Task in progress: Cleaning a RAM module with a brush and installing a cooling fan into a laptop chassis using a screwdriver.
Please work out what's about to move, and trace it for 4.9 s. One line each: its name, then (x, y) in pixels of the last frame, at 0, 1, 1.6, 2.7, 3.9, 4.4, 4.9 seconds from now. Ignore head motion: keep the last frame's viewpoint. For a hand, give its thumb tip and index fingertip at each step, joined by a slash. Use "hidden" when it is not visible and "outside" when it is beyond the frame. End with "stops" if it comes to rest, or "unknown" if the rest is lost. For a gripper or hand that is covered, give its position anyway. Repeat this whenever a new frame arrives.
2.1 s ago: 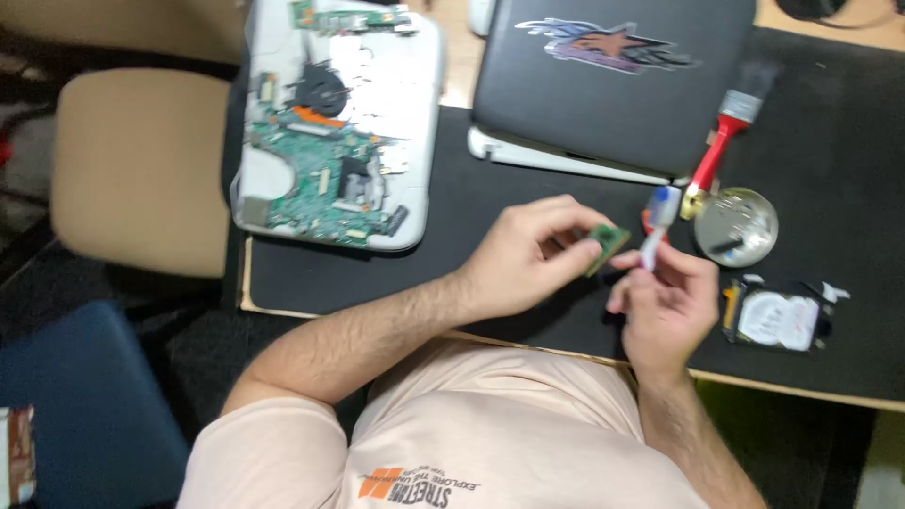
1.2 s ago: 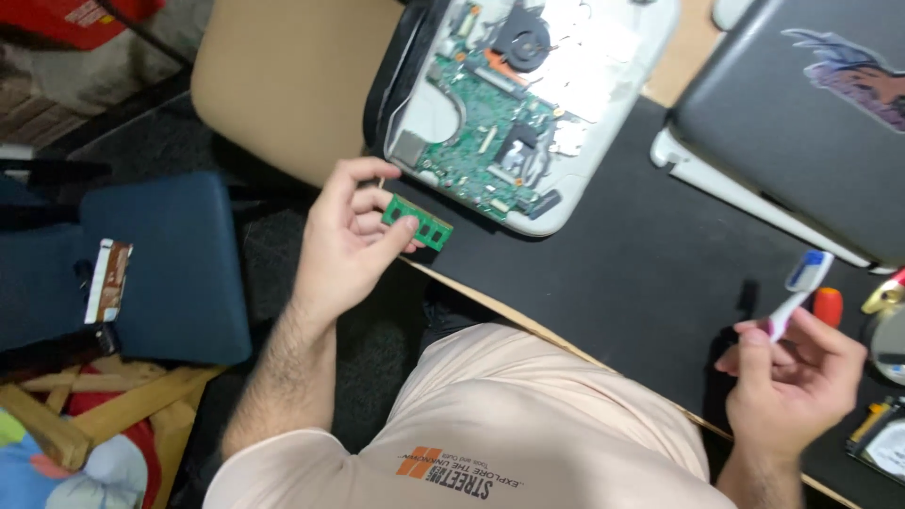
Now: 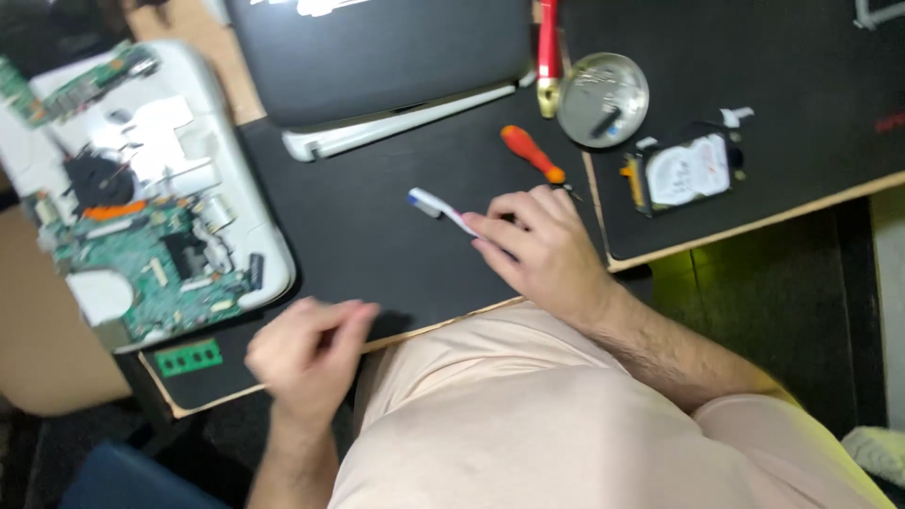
white and pink toothbrush: (478, 235) (487, 241) (470, 237) (542, 223) (453, 207) (453, 204) (464, 200)
short black cable with white connectors: (693, 126) (728, 93) (444, 184) (403, 213) (439, 201) stops
left hand: (371, 305)/(354, 317) (455, 203)/(464, 198) (406, 174)/(419, 136) (368, 177)/(374, 151) (410, 164)/(406, 147) (409, 158)/(403, 139) (408, 160)/(408, 139)
right hand: (475, 233)/(465, 219) (772, 131)/(767, 138) (479, 221)/(489, 217) (539, 220)/(519, 187) (457, 210)/(451, 199) (459, 207)/(452, 201) (467, 201)/(463, 185)

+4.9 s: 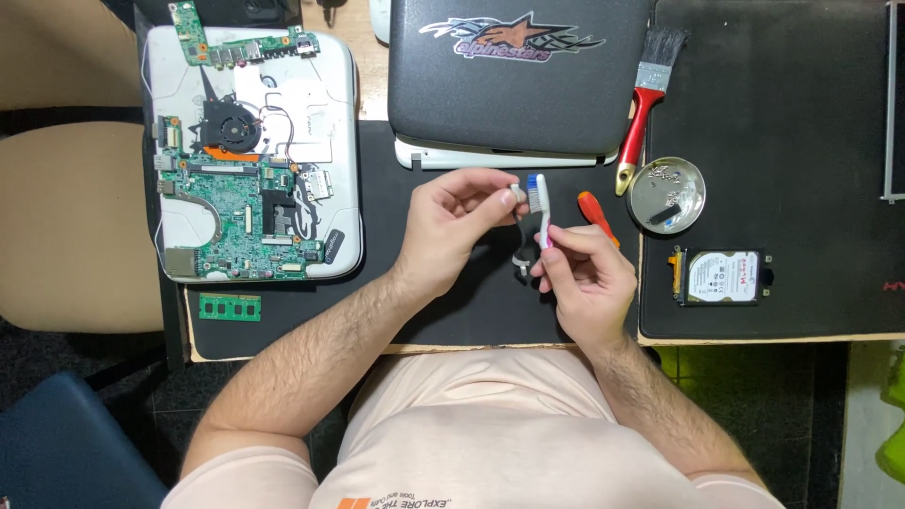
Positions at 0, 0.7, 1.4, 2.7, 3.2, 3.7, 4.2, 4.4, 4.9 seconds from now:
short black cable with white connectors: (520, 233) (522, 248) (520, 247) (531, 253) (524, 240) (518, 245) (521, 245) stops
left hand: (513, 196)/(516, 179) (518, 206)/(520, 194) (520, 204)/(519, 190) (525, 219)/(530, 197) (502, 192)/(512, 169) (518, 205)/(517, 186) (515, 200)/(518, 185) stops

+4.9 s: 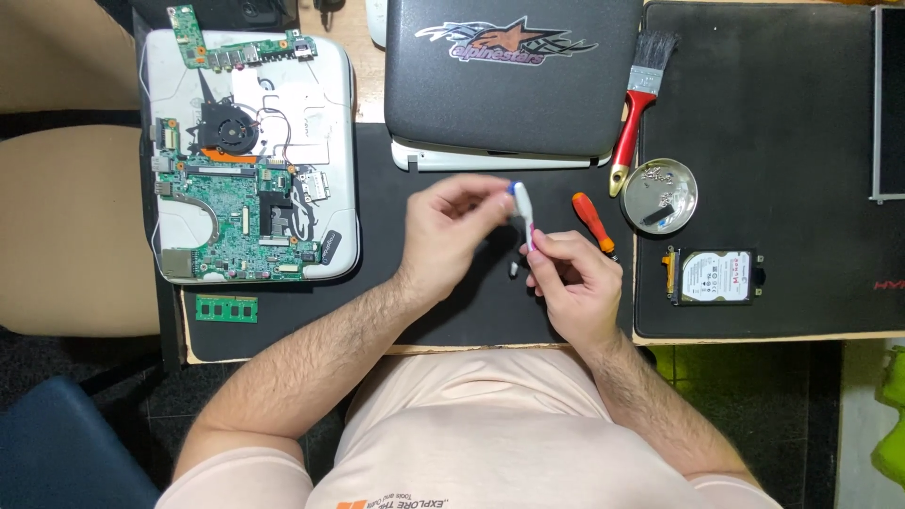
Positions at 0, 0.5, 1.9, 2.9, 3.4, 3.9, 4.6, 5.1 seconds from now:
white and pink toothbrush: (532, 245) (542, 246) (535, 247) (543, 239) (551, 244) (574, 239) (561, 238) (533, 247)
short black cable with white connectors: (518, 238) (525, 237) (519, 252) (529, 270) (524, 217) (537, 254) (514, 265) (517, 242)
left hand: (511, 197)/(508, 180) (516, 202)/(517, 185) (515, 205)/(513, 192) (541, 237)/(537, 222) (490, 184)/(490, 175) (525, 268)/(537, 251) (536, 249)/(548, 227) (513, 208)/(510, 183)
right hand: (533, 248)/(531, 238) (538, 252)/(543, 233) (535, 250)/(538, 232) (543, 244)/(547, 229) (528, 255)/(562, 221) (549, 247)/(588, 220) (542, 249)/(575, 220) (533, 256)/(537, 238)

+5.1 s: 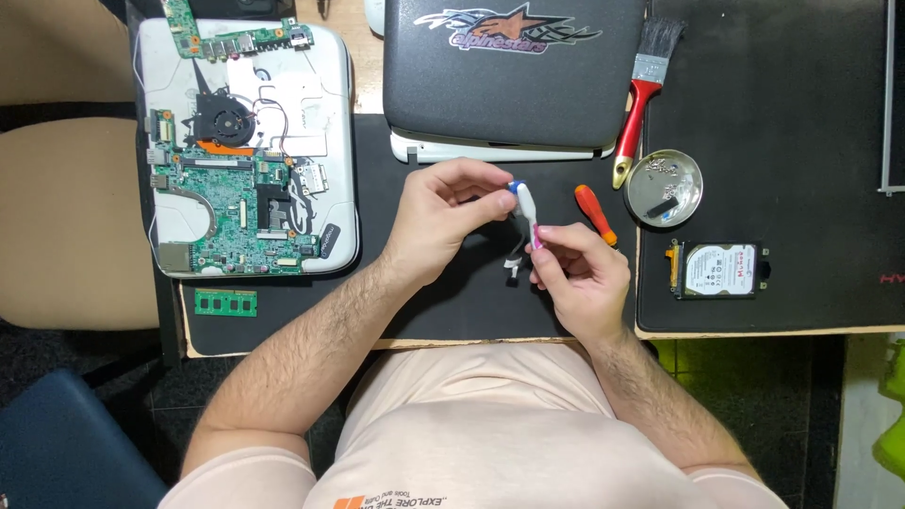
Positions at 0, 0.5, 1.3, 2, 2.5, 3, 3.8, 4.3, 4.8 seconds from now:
white and pink toothbrush: (536, 240) (537, 240) (548, 237) (537, 239) (551, 231) (556, 235) (516, 266) (549, 271) (560, 273)
short black cable with white connectors: (519, 235) (521, 228) (528, 226) (519, 233) (541, 250) (358, 299) (273, 285) stops
left hand: (516, 200)/(512, 175) (513, 193)/(506, 174) (519, 194)/(514, 171) (511, 190)/(513, 174) (534, 215)/(532, 190) (320, 313)/(311, 305) (384, 308)/(384, 313) (574, 289)/(542, 289) (568, 257)/(547, 259)
right hand: (535, 249)/(540, 231) (537, 245)/(539, 228) (552, 238)/(554, 219) (543, 242)/(542, 224) (556, 236)/(564, 213) (564, 231)/(571, 221) (516, 264)/(511, 247) (547, 267)/(545, 267) (705, 288)/(713, 280)

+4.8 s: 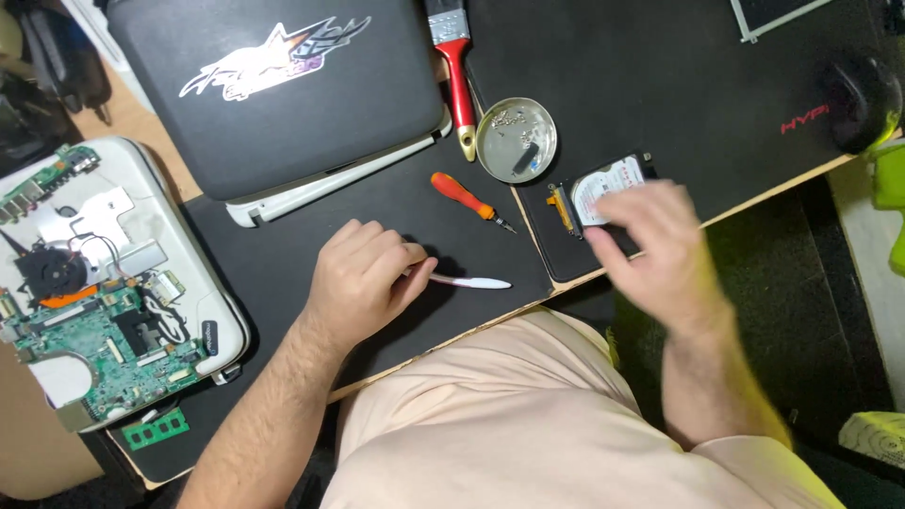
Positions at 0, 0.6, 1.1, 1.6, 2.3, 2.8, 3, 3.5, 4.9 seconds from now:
white and pink toothbrush: (433, 277) (419, 288) (405, 290) (418, 285) (388, 294) (387, 302) (390, 299) stops
laptop hard drive in caddy: (607, 194) (549, 261) (345, 260) (341, 287) (348, 301) (355, 304) (356, 303) (349, 305) (365, 303)
left hand: (435, 257)/(419, 266) (444, 300)/(430, 258) (299, 269)/(300, 259) (309, 290)/(300, 276) (328, 305)/(313, 290) (339, 308)/(325, 291) (340, 307)/(328, 291) (333, 308)/(319, 291) (351, 308)/(339, 290)
right hand: (592, 224)/(592, 214) (568, 308)/(549, 262) (429, 279)/(417, 260) (425, 282)/(415, 273) (400, 286)/(390, 292) stops

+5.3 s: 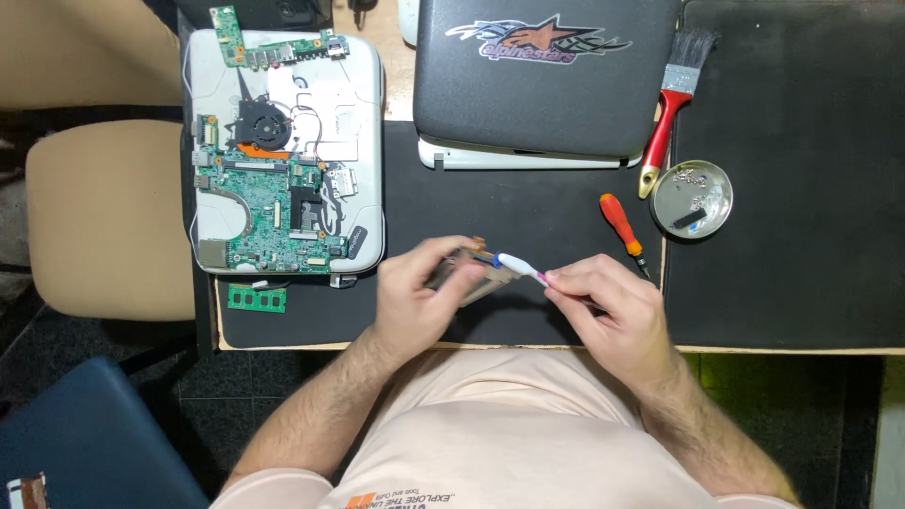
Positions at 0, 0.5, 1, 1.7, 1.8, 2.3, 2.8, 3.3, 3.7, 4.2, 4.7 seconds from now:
white and pink toothbrush: (552, 284) (543, 251) (555, 258) stops
laptop hard drive in caddy: (474, 273) (466, 281) (470, 281) (478, 277) (475, 276) (485, 272) (486, 271) (477, 269) (455, 278) (415, 322) (342, 330)
red-handled paintbrush: (672, 106) (672, 106) (668, 100) (759, 46) (783, 55) (612, 264) (603, 290) (783, 71) (678, 89) (620, 148) (620, 148)
left hand: (481, 265)/(479, 246) (514, 312)/(451, 260) (507, 293)/(458, 257) (510, 299)/(487, 218) (509, 307)/(474, 219) (518, 291)/(486, 228) (507, 283)/(488, 228) (511, 305)/(482, 219) (428, 267)/(484, 225) (378, 319)/(404, 289) (313, 346)/(295, 311)
right hand: (551, 282)/(545, 284) (553, 237)/(554, 232) (639, 178)/(676, 110) (849, 23)/(835, 16) outside/(886, 38) (705, 283)/(683, 253) (661, 284)/(641, 274) (765, 119)/(753, 109) (657, 151)/(670, 109) (450, 308)/(430, 262) (386, 353)/(365, 315)

